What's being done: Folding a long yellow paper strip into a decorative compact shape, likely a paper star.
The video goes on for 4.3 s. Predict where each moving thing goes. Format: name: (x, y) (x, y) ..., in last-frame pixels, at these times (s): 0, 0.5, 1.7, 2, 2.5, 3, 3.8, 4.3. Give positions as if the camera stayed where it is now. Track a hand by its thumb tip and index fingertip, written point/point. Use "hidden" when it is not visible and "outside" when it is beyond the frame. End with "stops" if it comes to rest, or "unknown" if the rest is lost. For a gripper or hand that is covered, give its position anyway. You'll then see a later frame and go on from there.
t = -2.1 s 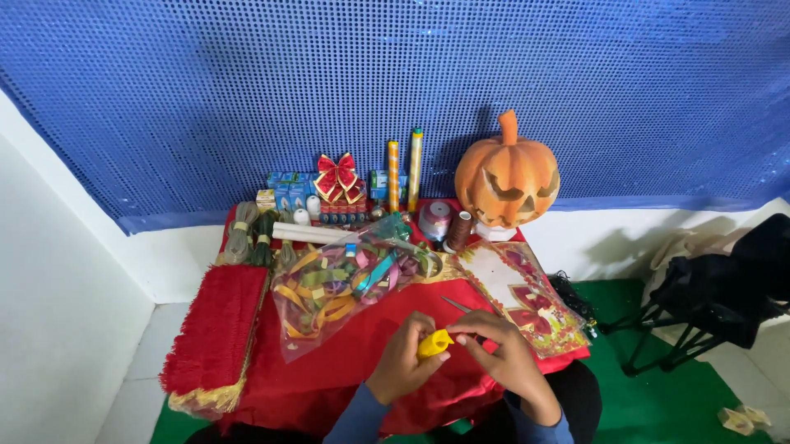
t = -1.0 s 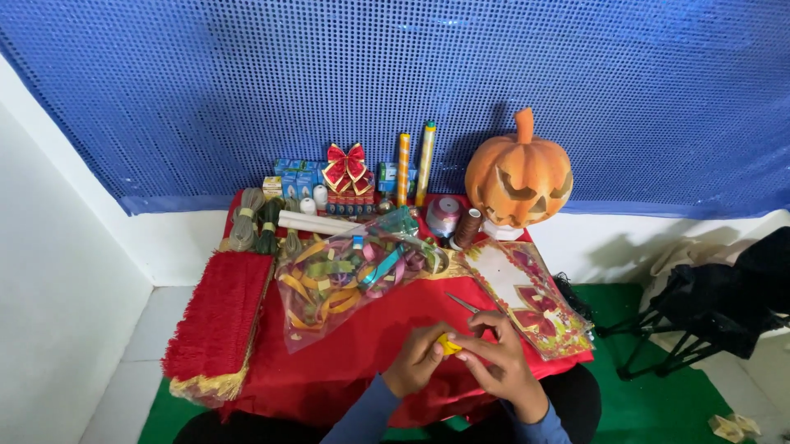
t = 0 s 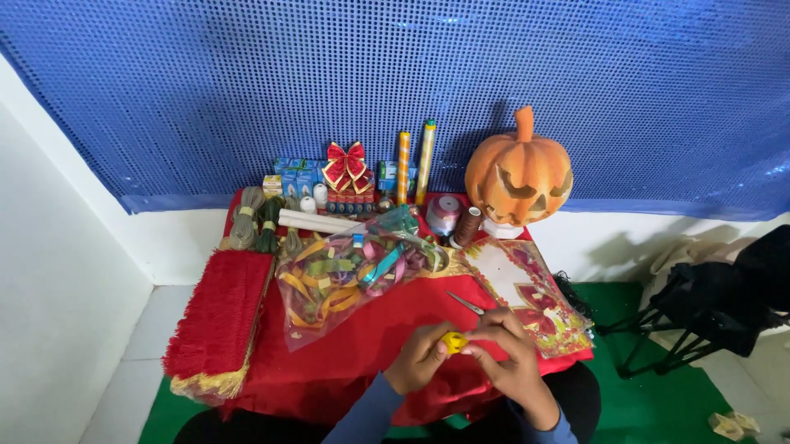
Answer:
yellow paper tube: (451, 343) (448, 342) (451, 345) (426, 347) stops
left hand: (442, 345)/(456, 348) (441, 342)/(459, 346) (443, 348)/(457, 345) (457, 356)/(460, 345) (455, 349)/(454, 332) (464, 350)/(452, 328) stops

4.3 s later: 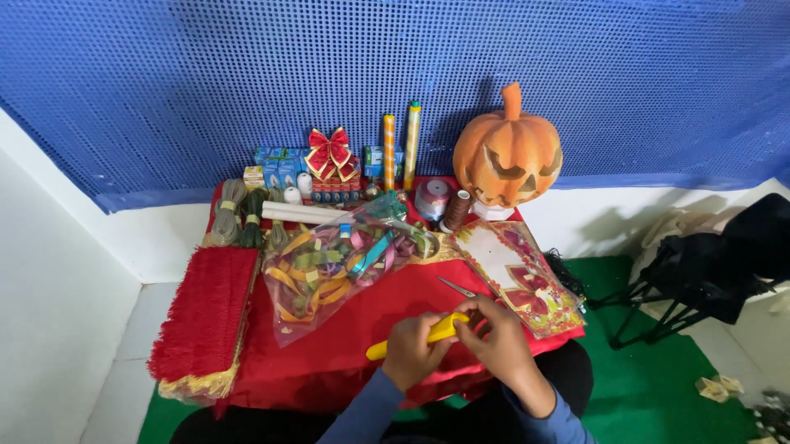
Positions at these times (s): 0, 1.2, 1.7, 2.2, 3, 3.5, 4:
yellow paper tube: (417, 337) (410, 332) (406, 330) (409, 335) (400, 333) (399, 337) (394, 336)
left hand: (454, 337)/(442, 318) (451, 329)/(437, 310) (446, 324)/(433, 306) (448, 337)/(435, 316) (435, 330)/(423, 318) (436, 341)/(422, 324) (440, 347)/(418, 333)
right hand: (457, 321)/(456, 315) (455, 316)/(454, 306) (454, 319)/(450, 313) (453, 319)/(449, 312) (432, 321)/(426, 317) (432, 330)/(425, 322) (432, 333)/(419, 327)

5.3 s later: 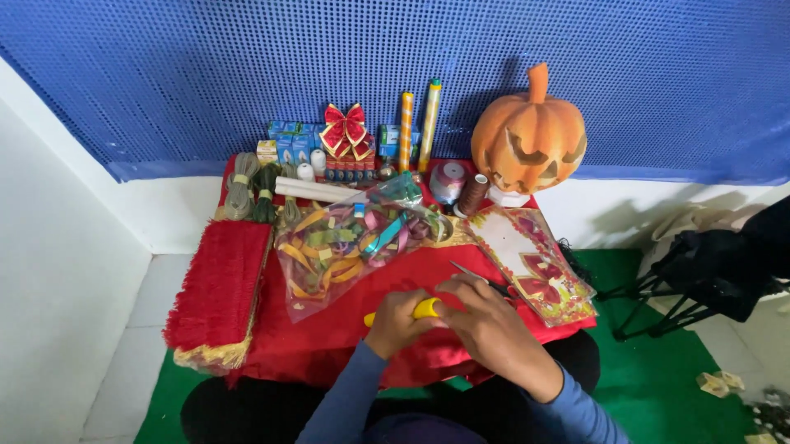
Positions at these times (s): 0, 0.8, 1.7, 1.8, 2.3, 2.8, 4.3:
yellow paper tube: (404, 313) (403, 319) (412, 331) (410, 329) (428, 317) (421, 321) (424, 357)
left hand: (443, 323)/(425, 311) (369, 265)/(401, 291) (394, 271)/(407, 299) (390, 268)/(405, 295) (427, 295)/(434, 280) (426, 296)/(435, 282) (439, 304)/(440, 318)
right hand: (440, 322)/(430, 306) (441, 326)/(436, 290) (412, 385)/(415, 364) (412, 384)/(414, 363) (450, 358)/(423, 352) (429, 376)/(429, 354) (405, 375)/(413, 390)

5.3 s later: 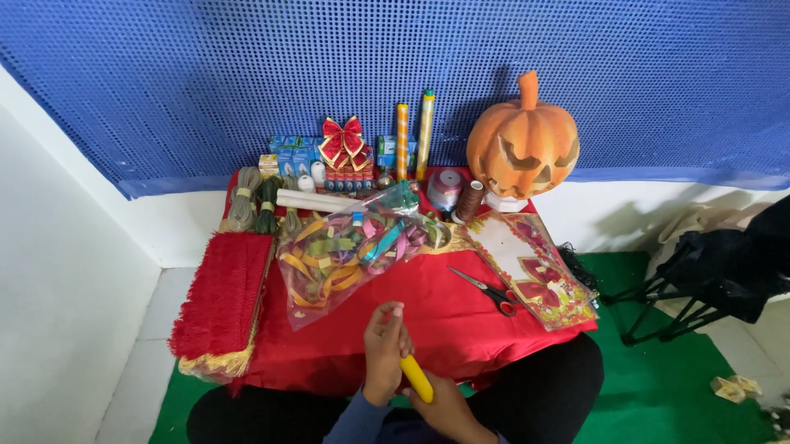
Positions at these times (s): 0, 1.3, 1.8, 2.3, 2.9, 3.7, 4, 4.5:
yellow paper tube: (410, 368) (394, 318) (398, 294) (400, 309) (399, 312) (391, 300) stops
left hand: (398, 308)/(403, 309) (413, 315)/(411, 318) (396, 306)/(404, 306) (391, 323)/(408, 321) (392, 324)/(409, 321) (388, 308)/(398, 307) stops
right hand: (405, 391)/(409, 388) (419, 291)/(413, 281) (442, 233)/(433, 223) (410, 233)/(396, 231) (394, 231)/(412, 258) (391, 253)/(387, 242) (385, 257)/(381, 232) (392, 257)/(388, 231)

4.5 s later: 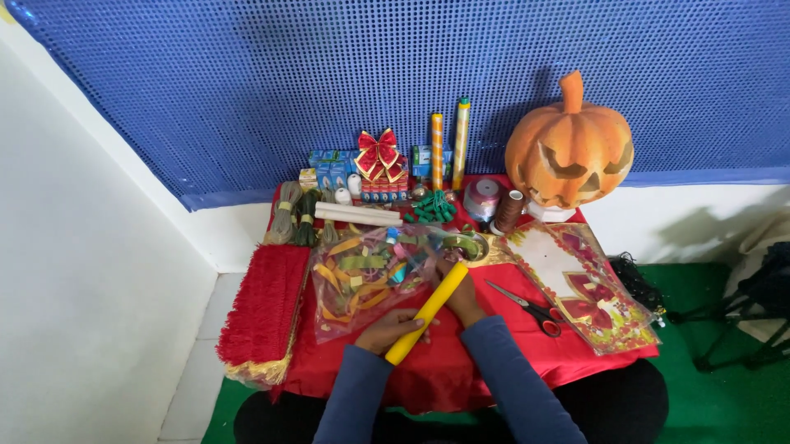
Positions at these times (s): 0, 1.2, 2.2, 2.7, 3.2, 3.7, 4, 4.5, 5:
olive green ribbon: (462, 244) (464, 242) (467, 241) (469, 242) (474, 247) (471, 250) (471, 252) (472, 256) (479, 262)
right hand: (430, 271)/(426, 244) (471, 250)/(480, 236) (476, 248)/(487, 245) (477, 250)/(487, 240) (487, 254)/(493, 246) (485, 269)/(483, 269) (478, 274)/(475, 272) (480, 275)/(475, 268) (495, 280)/(492, 272)

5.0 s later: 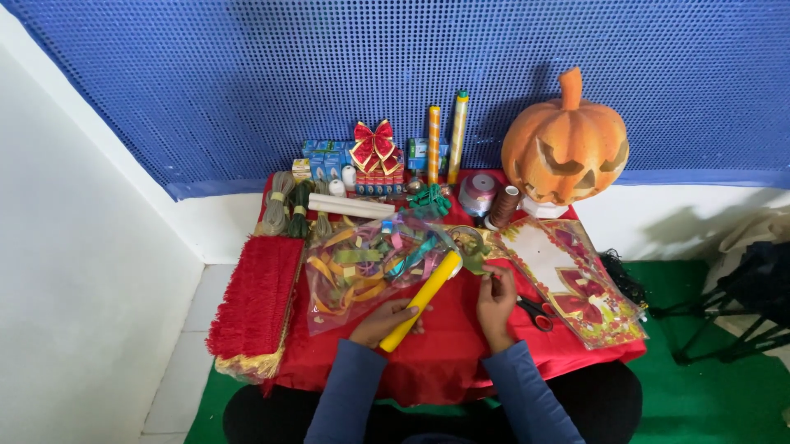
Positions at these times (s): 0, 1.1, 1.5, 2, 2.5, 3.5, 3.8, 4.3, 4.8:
yellow paper tube: (421, 301) (416, 302) (417, 305) (407, 307) (349, 302) (344, 282) (346, 281) (350, 282) (341, 280)
olive green ribbon: (472, 257) (448, 300) (447, 301) (428, 312) (389, 308) (392, 279) stops
left hand: (422, 306)/(429, 308) (415, 304)/(428, 306) (418, 310)/(421, 317) (418, 307)/(412, 324) (348, 280)/(374, 276) (334, 275)/(356, 271) (338, 273)/(359, 271) (340, 272)/(362, 273) (335, 277)/(354, 272)
right hand: (487, 274)/(484, 267) (428, 331)/(418, 324) (435, 327)/(424, 318) (445, 310)/(433, 290) (450, 300)/(438, 283) (456, 301)/(452, 278) (463, 304)/(473, 292) (438, 311)/(440, 287) (448, 299)/(445, 284)

